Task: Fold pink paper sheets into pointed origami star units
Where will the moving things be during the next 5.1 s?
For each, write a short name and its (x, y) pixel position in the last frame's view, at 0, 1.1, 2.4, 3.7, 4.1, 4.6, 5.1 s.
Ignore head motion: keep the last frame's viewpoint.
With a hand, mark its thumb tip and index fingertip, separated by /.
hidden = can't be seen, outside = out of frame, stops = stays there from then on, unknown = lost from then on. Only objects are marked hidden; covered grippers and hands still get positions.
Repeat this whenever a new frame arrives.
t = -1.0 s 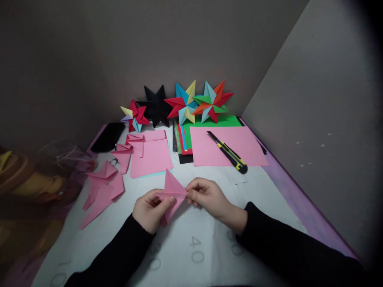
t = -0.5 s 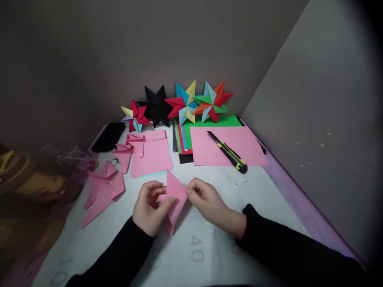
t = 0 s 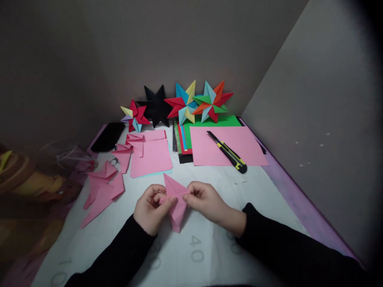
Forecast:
folded pink paper star unit: (176, 200) (177, 203) (176, 212) (177, 208) (178, 209) (177, 201) (172, 197)
left hand: (176, 197)/(167, 194) (181, 201)/(175, 192) (183, 205)/(180, 196) (182, 202)/(179, 195) (182, 199)/(180, 196) (178, 194)/(178, 193) (175, 190)/(174, 189)
right hand: (184, 197)/(191, 201) (186, 191)/(191, 195) (186, 198)/(182, 197) (184, 194)/(190, 200) (180, 195)/(187, 202) stops

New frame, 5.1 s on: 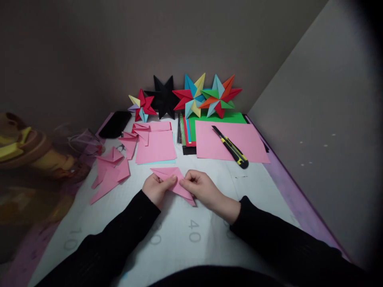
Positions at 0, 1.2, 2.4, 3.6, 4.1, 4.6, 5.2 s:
folded pink paper star unit: (175, 183) (163, 138) (190, 121) (202, 115) (205, 115) (199, 111) (197, 106)
left hand: (179, 176)/(177, 175) (161, 128)/(154, 131) (183, 133)/(176, 127) (181, 135)/(177, 129) (186, 136)/(182, 131) (182, 130)/(177, 131) (183, 129)/(177, 131)
right hand: (180, 181)/(188, 187) (181, 151)/(184, 159) (193, 125)/(194, 128) (195, 121)/(199, 133) (187, 126)/(192, 139) (182, 131)/(186, 139) (184, 131)/(188, 138)

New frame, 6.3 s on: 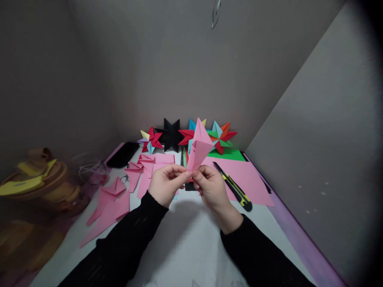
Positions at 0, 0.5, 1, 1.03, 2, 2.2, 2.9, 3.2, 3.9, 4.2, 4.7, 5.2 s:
folded pink paper star unit: (199, 148) (190, 150) (179, 154) (180, 154) (196, 166) (192, 165) (190, 165) (194, 170) (186, 174) (186, 180) (187, 178) (186, 182)
left hand: (192, 173)/(186, 173) (194, 174)/(187, 166) (186, 169)/(176, 171) (186, 168)/(176, 170) (197, 179)/(193, 180) (196, 178)/(190, 179) (194, 172)/(185, 183) (197, 176)/(187, 188) (183, 166)/(179, 172) (190, 172)/(183, 169) (189, 171)/(188, 168) (191, 175)/(188, 174)
right hand: (193, 171)/(196, 178) (190, 173)/(194, 181) (185, 178)/(186, 185) (184, 178)/(186, 184) (206, 160)/(208, 167) (203, 161)/(205, 170) (195, 168)/(201, 178) (205, 162)/(206, 171) (200, 166)/(201, 174) (196, 171)/(200, 178) (198, 167)/(200, 175) (191, 173)/(196, 181)

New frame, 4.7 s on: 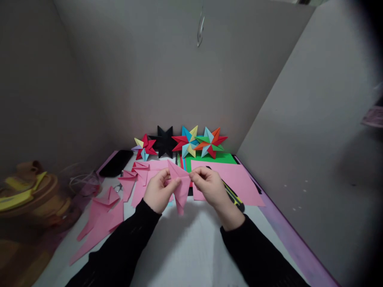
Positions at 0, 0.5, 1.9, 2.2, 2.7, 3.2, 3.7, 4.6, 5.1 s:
folded pink paper star unit: (181, 183) (180, 188) (177, 184) (185, 175) (171, 172) (175, 175) (178, 178) (183, 172) (179, 168)
left hand: (183, 177)/(182, 174) (184, 181)/(182, 180) (169, 176)/(175, 172) (176, 177)/(177, 183) (161, 167)/(159, 176) (180, 182)/(177, 188) (164, 170)/(168, 168) (164, 171)/(167, 168) (156, 168)/(149, 181)
right hand: (190, 173)/(193, 180) (184, 178)/(190, 186) (180, 191)/(175, 176) (185, 180)/(185, 185) (196, 172)/(200, 179) (186, 183)/(184, 188) (186, 188)/(184, 183) (192, 179)/(188, 175) (194, 176)/(204, 181)

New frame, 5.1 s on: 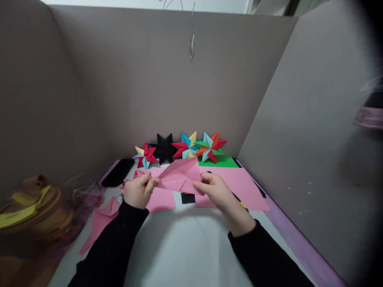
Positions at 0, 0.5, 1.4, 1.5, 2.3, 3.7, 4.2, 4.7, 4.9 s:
folded pink paper star unit: (180, 175) (185, 176) (193, 175) (189, 177) (184, 175) (171, 198) (178, 191) (177, 199) (177, 201)
left hand: (157, 176)/(150, 190) (166, 182)/(169, 182) (158, 180)/(162, 180) (166, 184)/(167, 173) (172, 183)/(171, 186) (167, 191)/(172, 194) (164, 188)/(168, 182) (170, 192)/(174, 194) (170, 191)/(175, 193)
right hand: (194, 183)/(204, 188) (191, 182)/(192, 182) (199, 176)/(198, 174) (197, 177)/(195, 175) (198, 178)/(195, 177) (188, 192)/(186, 191) (185, 190)/(183, 190) (183, 194)/(183, 197) (184, 195)/(182, 198)

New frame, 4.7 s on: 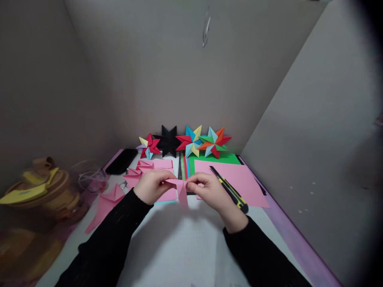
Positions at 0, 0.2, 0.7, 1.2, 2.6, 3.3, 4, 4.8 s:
folded pink paper star unit: (180, 189) (180, 190) (181, 192) (181, 193) (184, 191) (194, 192) (193, 196) (189, 170)
left hand: (174, 182)/(177, 184) (173, 181)/(178, 183) (172, 181)/(180, 184) (173, 182)/(181, 185) (179, 181)/(184, 184) (188, 187)/(189, 181) (192, 196)/(198, 178) (183, 180)/(184, 160)
right hand: (186, 185)/(186, 187) (187, 185)/(185, 188) (190, 184)/(186, 189) (190, 186)/(185, 191) (191, 184)/(190, 188) (198, 181)/(193, 183) (195, 183)/(193, 188) (197, 182)/(188, 174)

